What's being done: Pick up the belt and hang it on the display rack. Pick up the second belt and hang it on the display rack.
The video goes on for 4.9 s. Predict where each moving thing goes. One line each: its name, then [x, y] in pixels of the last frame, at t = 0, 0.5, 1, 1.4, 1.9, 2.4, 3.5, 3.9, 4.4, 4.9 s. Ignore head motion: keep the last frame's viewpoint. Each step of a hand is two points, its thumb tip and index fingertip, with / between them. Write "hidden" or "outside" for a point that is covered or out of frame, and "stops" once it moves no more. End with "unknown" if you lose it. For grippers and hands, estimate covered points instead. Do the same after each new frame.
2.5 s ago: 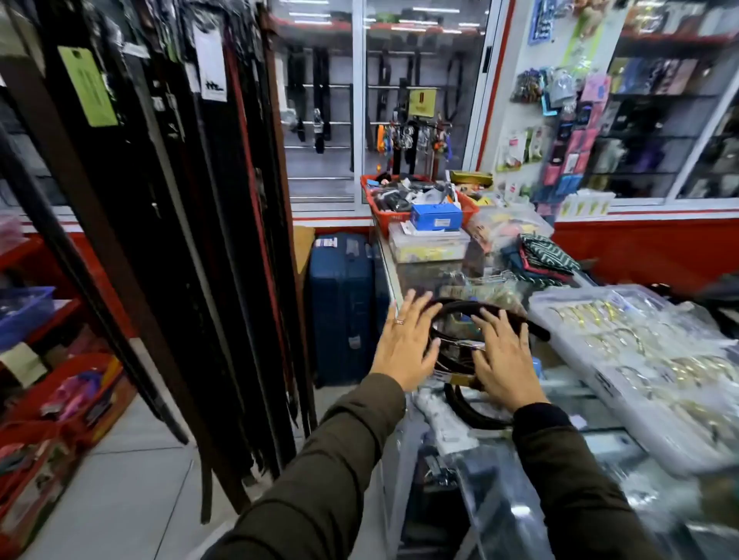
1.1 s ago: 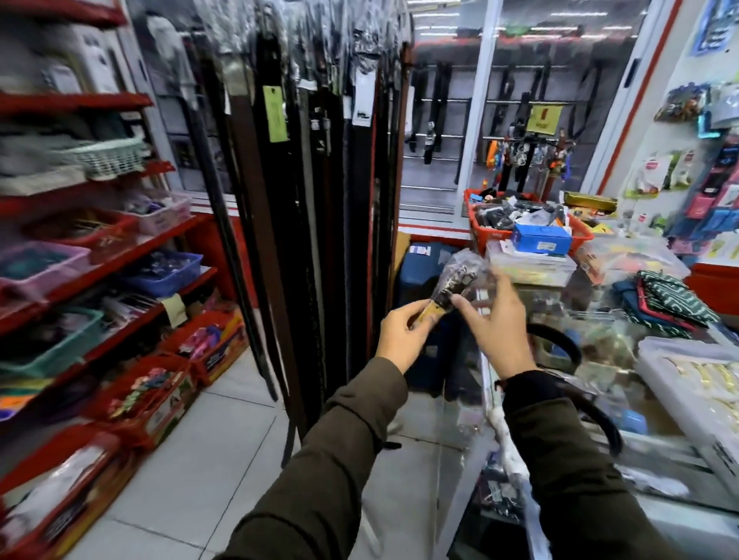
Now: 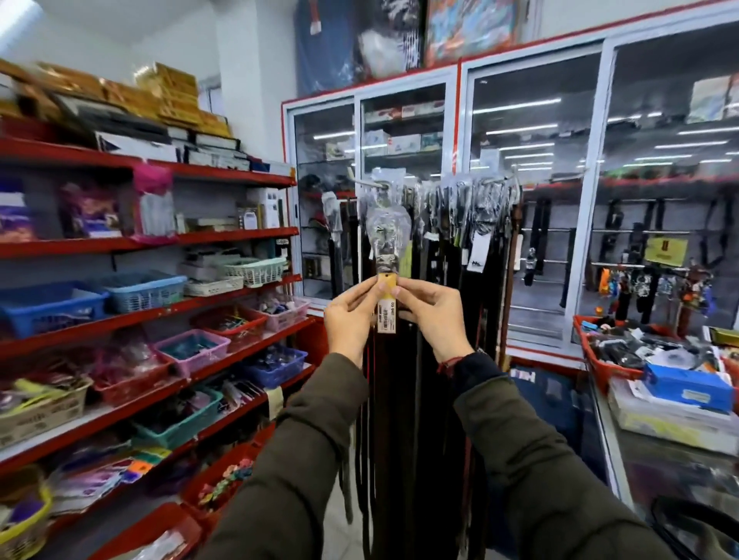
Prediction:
dark belt with wrapped buckle and yellow tag: [387, 303] [344, 240] [353, 248] [364, 243] [359, 256] [359, 256] [359, 256] [359, 256] [359, 256] hidden
black belt with silver buckle and yellow tag: outside outside outside outside outside outside outside [517, 526] [403, 375] [345, 248]
left hand: [385, 286]/[381, 282] [342, 214]/[339, 215] [352, 226]/[350, 227] [361, 247]/[354, 227] [439, 374]/[443, 344] outside/[635, 542] outside [513, 522]/[509, 503] [407, 363]/[404, 352] [345, 232]/[341, 226]
right hand: [394, 290]/[393, 281] [353, 219]/[351, 218] [361, 230]/[360, 231] [387, 247]/[386, 234] [464, 369]/[473, 343] outside outside [531, 517]/[526, 498] [415, 362]/[415, 341] [358, 238]/[361, 225]

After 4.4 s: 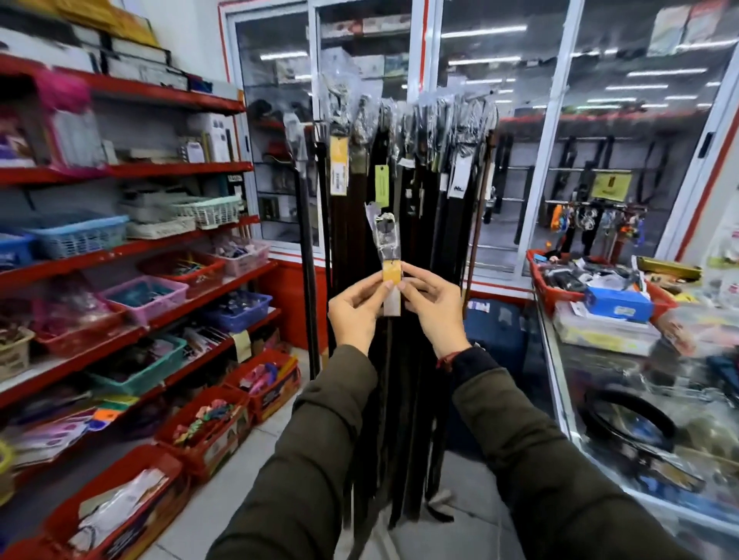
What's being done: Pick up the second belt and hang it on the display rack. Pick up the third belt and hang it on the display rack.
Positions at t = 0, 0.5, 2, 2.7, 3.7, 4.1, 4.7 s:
black belt with silver buckle and yellow tag: [391, 294] [328, 167] [339, 174] stops
dark belt with tagged rectangular buckle: [629, 430] [629, 430] [629, 430] [630, 429] [543, 394] [508, 322] [495, 186]
left hand: [391, 286]/[388, 276] [325, 148]/[320, 142] [499, 356]/[493, 327] [621, 446]/[627, 437] [544, 394]/[534, 384] [506, 312]/[499, 304] [497, 171]/[485, 163]
right hand: [400, 284]/[399, 264] [340, 155]/[341, 141] [530, 371]/[546, 348] [656, 487]/[654, 477] [556, 397]/[558, 390] [524, 313]/[525, 304] [512, 165]/[514, 153]

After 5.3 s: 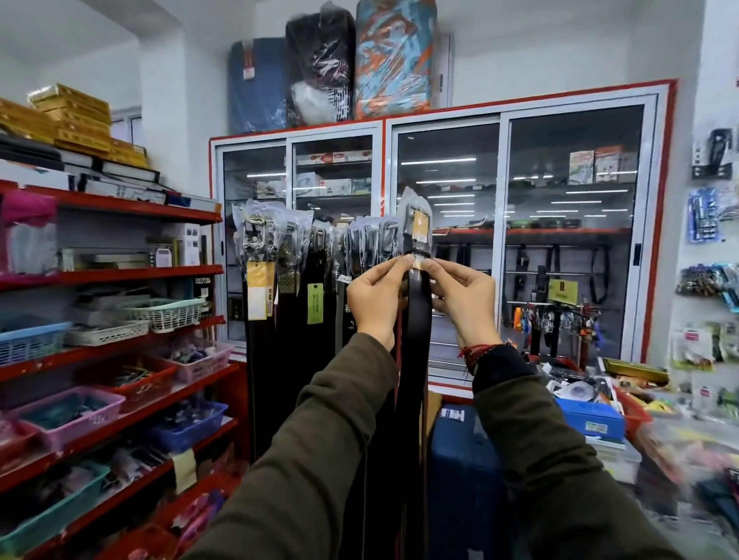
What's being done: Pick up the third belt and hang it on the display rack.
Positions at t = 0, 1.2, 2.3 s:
dark belt with tagged rectangular buckle: [417, 289] [400, 293] [400, 293]
left hand: [412, 264]/[409, 265] [389, 307]/[389, 257] [257, 287]/[253, 245]
right hand: [425, 263]/[423, 263] [411, 299]/[411, 258] [268, 288]/[272, 249]

